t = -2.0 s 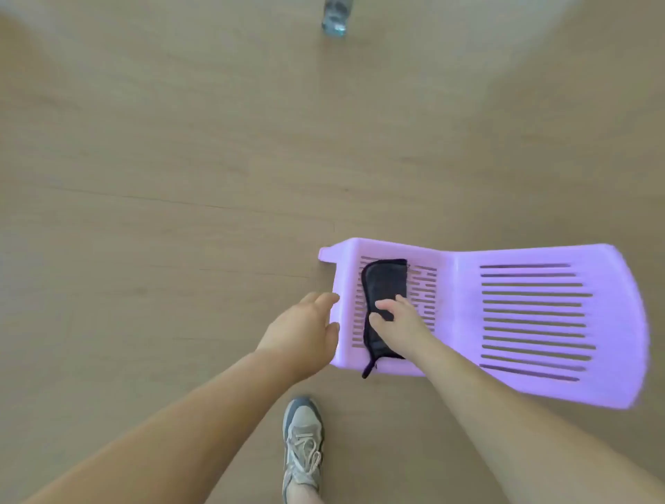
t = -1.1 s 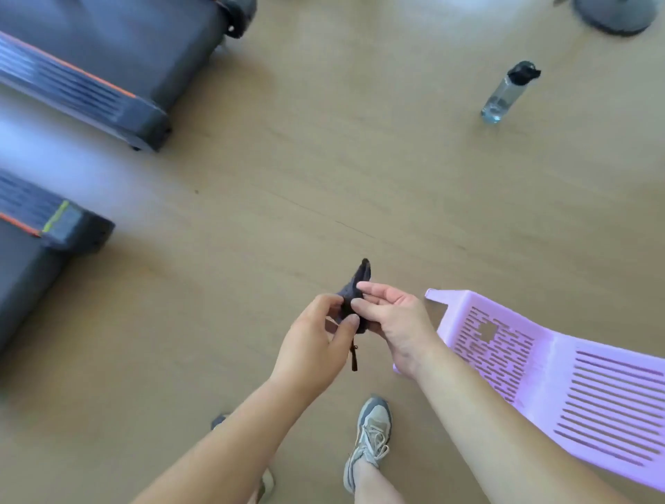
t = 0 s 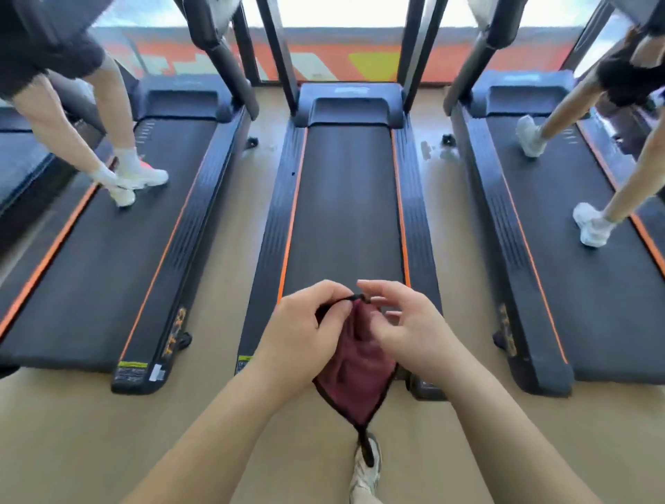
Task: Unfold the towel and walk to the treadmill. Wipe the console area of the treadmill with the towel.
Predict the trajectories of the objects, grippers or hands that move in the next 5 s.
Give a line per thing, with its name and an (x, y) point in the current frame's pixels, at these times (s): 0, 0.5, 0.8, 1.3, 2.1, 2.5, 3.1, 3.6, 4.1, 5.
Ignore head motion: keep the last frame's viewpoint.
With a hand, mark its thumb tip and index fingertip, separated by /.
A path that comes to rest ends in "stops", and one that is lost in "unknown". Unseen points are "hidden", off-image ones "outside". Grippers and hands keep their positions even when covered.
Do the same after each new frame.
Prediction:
maroon and dark gray towel: (356, 358) (318, 91) outside outside outside outside outside outside outside outside
left hand: (344, 304)/(356, 304) (311, 87)/(303, 74) outside outside outside outside outside outside stops
right hand: (370, 313)/(355, 285) (323, 77)/(320, 80) outside outside outside outside outside stops

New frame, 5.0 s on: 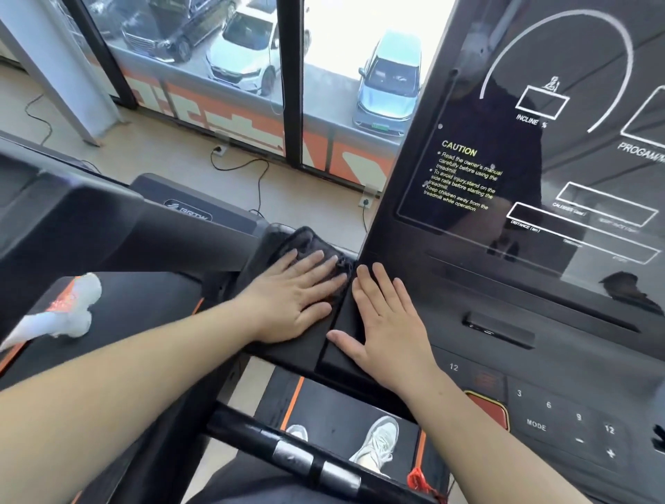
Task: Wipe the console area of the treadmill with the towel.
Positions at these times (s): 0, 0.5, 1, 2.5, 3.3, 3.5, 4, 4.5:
maroon and dark gray towel: (306, 272) (302, 268) (301, 270) (289, 271) (271, 318) (306, 341) (299, 280) (314, 271)
left hand: (329, 301)/(341, 266) (317, 291)/(332, 254) (326, 286)/(335, 254) (287, 271)/(291, 279) (317, 307)/(309, 307) (300, 278)/(303, 302) (300, 296)/(326, 260) (315, 287)/(321, 264)
right hand: (332, 326)/(358, 277) (332, 325)/(358, 278) (332, 325)/(358, 277) (322, 342)/(356, 274) (321, 341)/(355, 274) (327, 339)/(355, 276) (324, 340)/(354, 275) (322, 341)/(354, 273)

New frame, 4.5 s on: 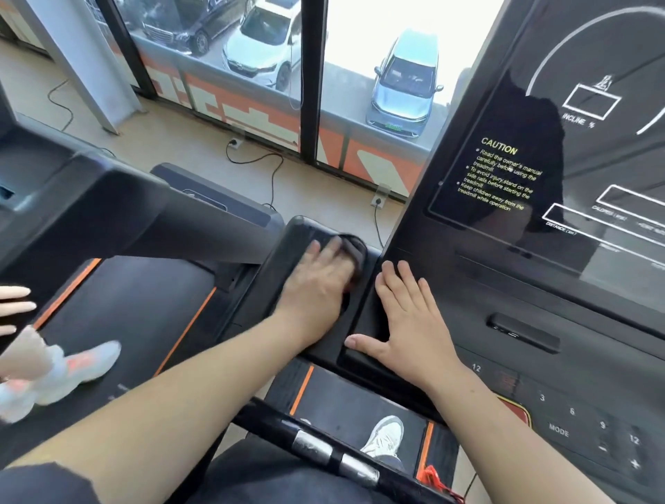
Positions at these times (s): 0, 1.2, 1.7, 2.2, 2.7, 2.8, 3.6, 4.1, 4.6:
maroon and dark gray towel: (338, 265) (324, 225) (350, 269) (343, 285) (340, 299) (328, 300) (312, 276) (316, 262) (313, 273)
left hand: (338, 281)/(345, 259) (325, 237)/(330, 208) (343, 277)/(336, 260) (354, 283)/(348, 277) (336, 273)/(344, 272) (325, 260)/(329, 260) (339, 307)/(365, 296) (365, 270)/(366, 240) (351, 312)/(358, 273)
right hand: (347, 334)/(380, 268) (345, 332)/(379, 269) (345, 333)/(378, 269) (365, 300)/(366, 302) (352, 274)/(342, 282) (346, 284)/(333, 295) (380, 311)/(387, 287) (359, 344)/(386, 277) (343, 345)/(382, 279)

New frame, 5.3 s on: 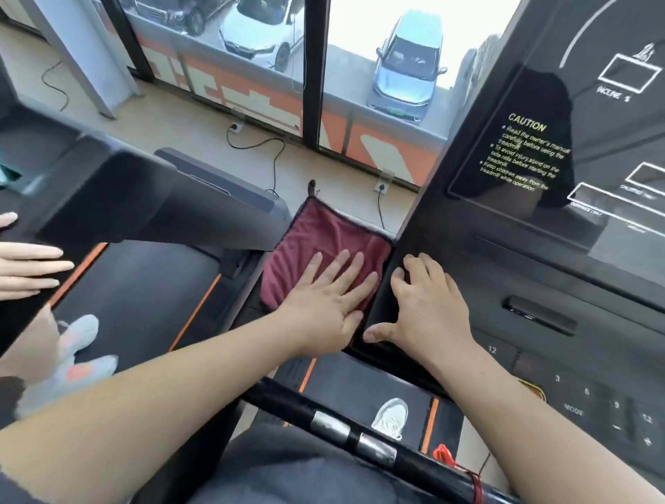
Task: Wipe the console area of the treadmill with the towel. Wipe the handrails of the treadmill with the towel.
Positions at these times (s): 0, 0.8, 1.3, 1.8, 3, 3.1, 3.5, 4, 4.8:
maroon and dark gray towel: (324, 265) (317, 308) (354, 321) (336, 328) (293, 271) (303, 252) (273, 310) (265, 323) (230, 364)
left hand: (359, 309)/(373, 268) (341, 291)/(353, 306) (398, 341)/(396, 303) (389, 346)/(386, 308) (209, 342)/(220, 323) (209, 353)/(219, 339) (196, 391)/(198, 386) (216, 437)/(187, 422) (215, 437)/(175, 416)
right hand: (356, 334)/(397, 268) (369, 338)/(404, 275) (429, 301)/(410, 277) (383, 323)/(367, 308) (268, 279)/(264, 246) (274, 257)/(278, 226) (258, 318)/(248, 290) (246, 329)/(241, 305) (206, 387)/(229, 354)

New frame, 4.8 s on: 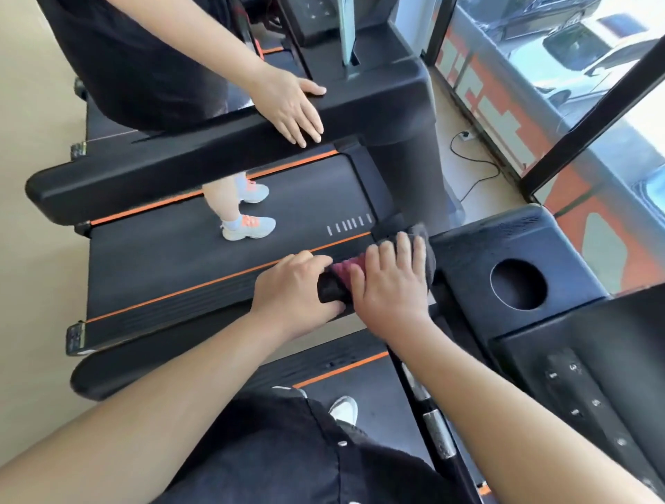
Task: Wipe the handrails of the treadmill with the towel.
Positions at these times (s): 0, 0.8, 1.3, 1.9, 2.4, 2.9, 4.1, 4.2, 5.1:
maroon and dark gray towel: (381, 270) (403, 256) (354, 282) (275, 307) (262, 307) (219, 321) (108, 369) (118, 365) (149, 358)
left hand: (345, 301)/(331, 267) (323, 315)/(309, 261) (226, 358)/(219, 311) (199, 354)/(201, 292) (162, 376)/(163, 326) (123, 394)/(133, 340) (47, 421)/(34, 354) (47, 417)/(32, 351) (176, 327)/(178, 325)
right hand: (360, 268)/(383, 265) (384, 245)/(401, 265) (326, 269)/(343, 274) (249, 306)/(273, 296) (231, 307)/(251, 307) (189, 322)/(216, 324) (72, 376)/(107, 351) (97, 362)/(131, 340) (210, 368)/(220, 310)

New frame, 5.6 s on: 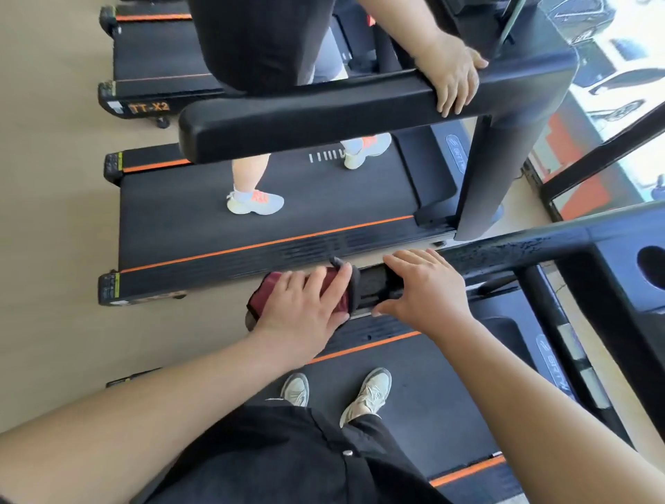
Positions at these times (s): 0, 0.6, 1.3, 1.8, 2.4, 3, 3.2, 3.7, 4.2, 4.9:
maroon and dark gray towel: (303, 294) (299, 299) (299, 302) (288, 305) (283, 304) (340, 293) (323, 292) (318, 296) (392, 277) (472, 253)
left hand: (342, 310)/(339, 265) (305, 331)/(307, 290) (315, 326)/(318, 277) (309, 322)/(314, 290) (287, 273)/(295, 265) (371, 268)/(361, 265) (357, 318)/(356, 280) (357, 309)/(357, 266) (433, 296)/(429, 258) (531, 234)/(506, 232)
right hand: (371, 315)/(388, 272) (371, 311)/(383, 263) (370, 311)/(384, 258) (369, 310)/(383, 255) (370, 309)/(385, 255) (370, 312)/(383, 264) (372, 308)/(383, 265) (425, 298)/(438, 245) (459, 287)/(461, 253) (550, 266)/(548, 243)

